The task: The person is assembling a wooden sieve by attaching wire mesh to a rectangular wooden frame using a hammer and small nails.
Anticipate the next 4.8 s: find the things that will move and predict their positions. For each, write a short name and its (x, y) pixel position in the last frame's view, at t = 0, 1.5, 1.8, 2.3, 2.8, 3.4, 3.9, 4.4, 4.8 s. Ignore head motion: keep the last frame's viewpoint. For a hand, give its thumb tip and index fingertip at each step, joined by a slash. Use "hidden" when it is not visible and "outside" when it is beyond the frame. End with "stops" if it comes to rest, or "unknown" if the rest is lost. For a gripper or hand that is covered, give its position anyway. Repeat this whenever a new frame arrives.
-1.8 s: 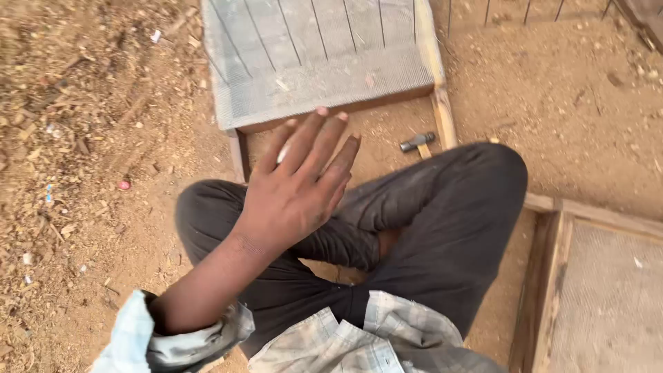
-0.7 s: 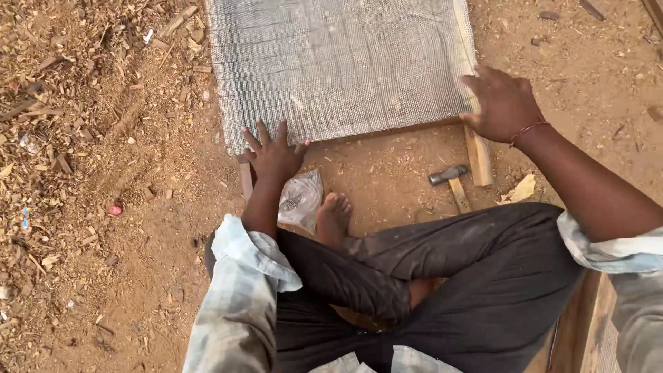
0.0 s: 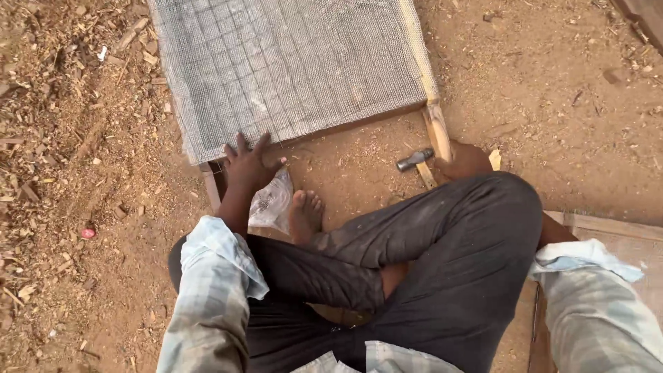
wooden-handled hammer: (422, 167) (422, 167) (422, 167) (422, 167) (422, 167) (422, 167) (422, 167) (415, 121) (395, 133)
coarse wire grid sheet: (280, 75) (285, 116) (280, 106) (287, 99) (288, 94) (298, 85) (296, 88) (284, 99) (287, 103)
wooden sieve frame with fine mesh: (297, 73) (288, 103) stops
left hand: (288, 164)/(267, 134) (260, 151)/(218, 116) (253, 146)/(209, 114) (248, 134)/(203, 100) (253, 134)/(203, 109) (382, 153)/(379, 116) (376, 164)/(380, 115) (369, 176)/(377, 117) (364, 177)/(379, 120)
right hand: (435, 165)/(442, 150) (422, 137)/(425, 134) (424, 101)/(421, 88) (415, 102)/(419, 92) (411, 99)/(423, 102) (433, 93)/(442, 98) (477, 241)/(491, 240) (471, 242)/(478, 235) (464, 199)/(465, 191)

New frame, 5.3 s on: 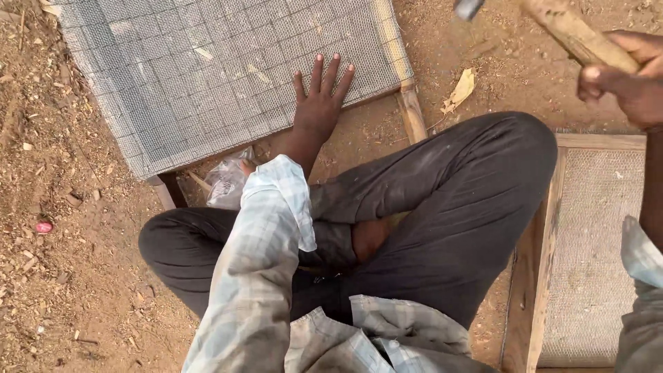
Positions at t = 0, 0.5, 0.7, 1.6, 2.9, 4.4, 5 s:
wooden-handled hammer: (565, 26) (437, 53) (437, 71) (442, 77) (436, 78) (433, 80) (473, 67)
clear plastic bag of nails: (228, 179) (228, 179) (228, 179) (240, 170) (354, 131) (360, 150) (360, 150)
coarse wire grid sheet: (233, 73) (254, 56) (272, 51) (266, 70) stops
left hand: (320, 100)/(352, 67) (322, 108)/(354, 69) (331, 108)/(358, 65) (258, 189)/(258, 179) (357, 140)/(358, 138) (409, 51)/(410, 44) (408, 54)/(407, 50)
right hand: (581, 66)/(582, 73) (452, 87)/(457, 68) (455, 102)/(461, 83) (457, 115)/(464, 96) (453, 108)/(459, 89) (442, 110)/(450, 99) (469, 90)/(476, 77)

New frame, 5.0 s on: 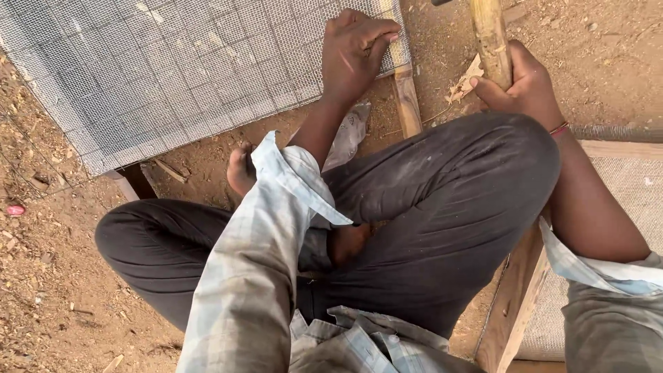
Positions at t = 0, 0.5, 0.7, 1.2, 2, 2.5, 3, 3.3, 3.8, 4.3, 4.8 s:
wooden-handled hammer: (490, 36) (465, 33) (446, 41) (441, 36) (500, 22) (557, 8) (502, 20) (430, 56) (434, 61) (432, 47) (436, 27)
clear plastic bag of nails: (349, 135) (349, 135) (349, 135) (349, 135) (349, 135) (349, 135) (349, 135) (349, 135) (349, 135) (349, 135) (360, 116)
left hand: (397, 32)/(397, 28) (399, 43)/(393, 24) (399, 44)/(379, 16) (396, 45)/(374, 22) (365, 43)/(361, 20) (366, 41)/(356, 19) (373, 52)/(357, 7) (374, 51)/(348, 2) (373, 53)/(352, 9) (361, 60)/(348, 25) (349, 134)/(347, 131)
right hand: (472, 80)/(484, 62) (474, 84)/(482, 24) (470, 90)/(465, 32) (473, 84)/(465, 27) (609, 34)/(614, 23) (499, 22)/outside (480, 49)/outside (463, 94)/(452, 45) (472, 89)/(454, 52) (467, 88)/(450, 44) (473, 69)/(452, 20)

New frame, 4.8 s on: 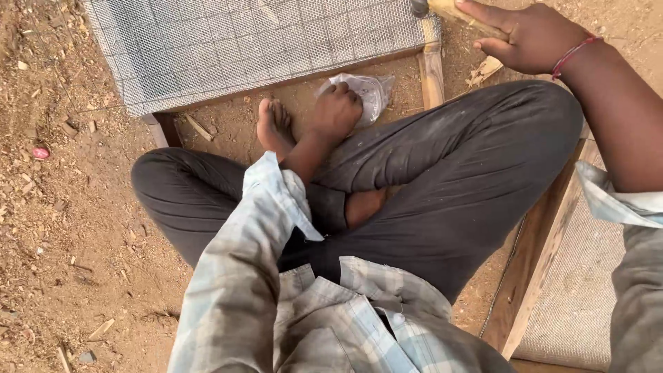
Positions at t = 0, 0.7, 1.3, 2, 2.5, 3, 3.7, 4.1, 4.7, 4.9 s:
wooden-handled hammer: (448, 8) outside outside outside outside outside (300, 45) (269, 43) (303, 43) (292, 48)
clear plastic bag of nails: (366, 96) (371, 93) (352, 103) stops
bunch of small nails: hidden hidden hidden hidden (263, 59) (260, 71) (261, 76) (261, 73) hidden hidden
left hand: (354, 111)/(352, 109) (361, 109)/(369, 103) (255, 63)/(252, 52) (253, 61)/(253, 60) (276, 46)/(276, 42) (282, 58)/(283, 53) (276, 59)/(279, 58) (280, 64)/(265, 44) (261, 59)/(235, 34) (257, 59)/(233, 35)
right hand: (477, 50)/(462, 3) (479, 37)/outside (452, 43)/outside (451, 48)/outside (452, 46)/outside (455, 46)/outside (328, 94)/(314, 36) (299, 94)/(284, 41) (319, 96)/(320, 44) (324, 96)/(312, 39)

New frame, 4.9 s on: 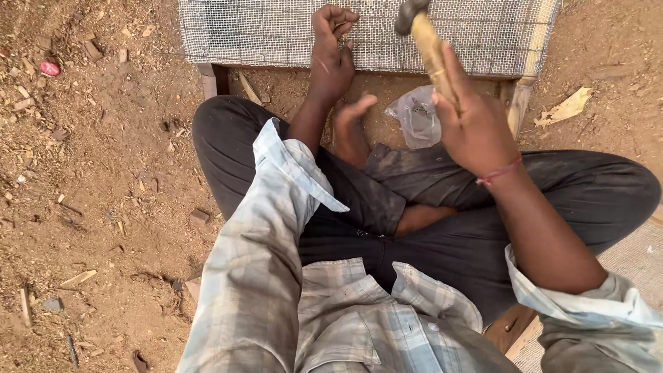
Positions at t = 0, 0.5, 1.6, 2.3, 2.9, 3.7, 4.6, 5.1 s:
wooden-handled hammer: (428, 44) (425, 56) (429, 57) (519, 71) (551, 85) (566, 82) (549, 77) (548, 76)
left hand: (349, 41)/(341, 9) (344, 43)/(339, 12) (343, 40)/(340, 9) (395, 98)/(403, 75) (414, 113)/(412, 113) (440, 61)/(445, 39) (445, 63)/(452, 59) (435, 51)/(445, 48)
right hand: (437, 100)/(456, 41) (437, 98)/(456, 38) (441, 105)/(443, 50) (502, 104)/(523, 45) (550, 91)/(578, 46) (565, 80)/(581, 37) (540, 82)/(565, 39) (539, 83)/(560, 40)

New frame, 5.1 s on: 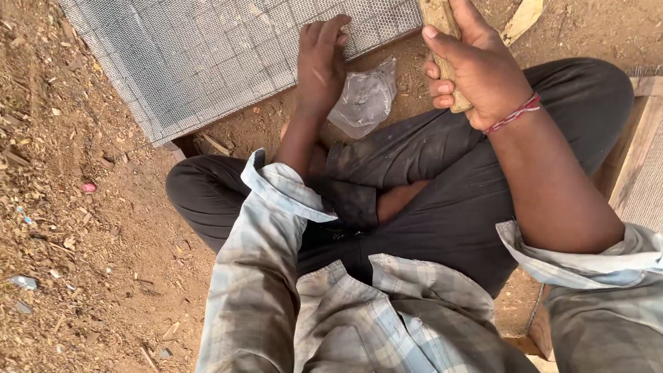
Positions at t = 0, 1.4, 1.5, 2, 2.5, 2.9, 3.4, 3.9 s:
wooden-handled hammer: (439, 23) (372, 47) (382, 47) (449, 41) (514, 74) (475, 41) (417, 45) (455, 26)
left hand: (340, 36)/(348, 29) (352, 50)/(329, 25) (351, 50)/(328, 24) (346, 50)/(331, 28) (330, 41)/(317, 38) (330, 46)/(316, 34) (326, 41)/(314, 35) (328, 39)/(309, 26)
right hand: (426, 37)/outside (383, 103)/(387, 49) (385, 103)/(395, 47) (418, 94)/(465, 36) (393, 113)/(419, 64) (416, 110)/(468, 61) (407, 97)/(436, 45) (446, 72)/(463, 11)

